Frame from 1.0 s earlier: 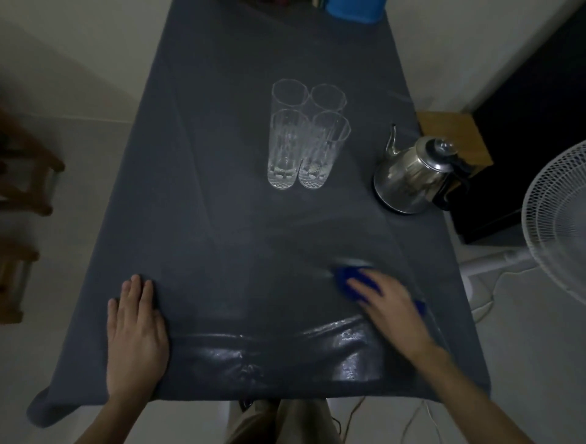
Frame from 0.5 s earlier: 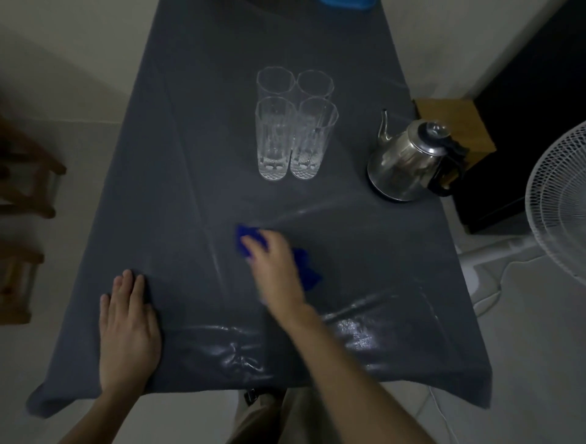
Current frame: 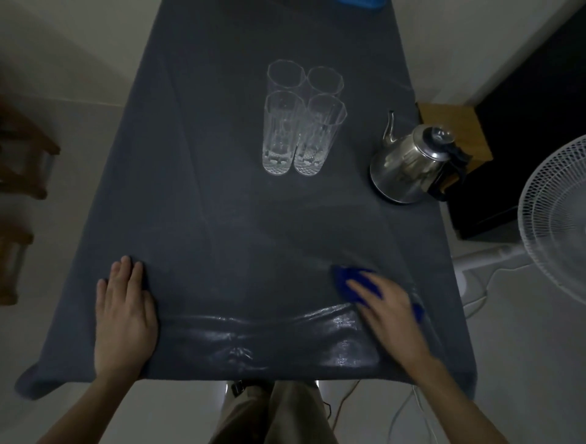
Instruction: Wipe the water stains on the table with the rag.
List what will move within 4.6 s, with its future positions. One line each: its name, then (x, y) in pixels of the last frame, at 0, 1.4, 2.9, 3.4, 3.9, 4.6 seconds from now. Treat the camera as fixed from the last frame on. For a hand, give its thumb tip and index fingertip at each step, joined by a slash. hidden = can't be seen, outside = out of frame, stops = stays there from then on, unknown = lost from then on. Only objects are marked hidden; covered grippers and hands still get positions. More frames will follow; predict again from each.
blue rag: (374, 292) (318, 282) (333, 305) (324, 311) (416, 313) (312, 321)
left hand: (144, 290)/(135, 264) (141, 291)/(134, 265) (177, 292)/(136, 261) (276, 290)/(266, 262) stops
right hand: (362, 304)/(353, 281) (307, 284)/(298, 265) (329, 317)/(313, 296) (305, 319)/(307, 291) (405, 319)/(408, 294) (294, 375)/(291, 319)

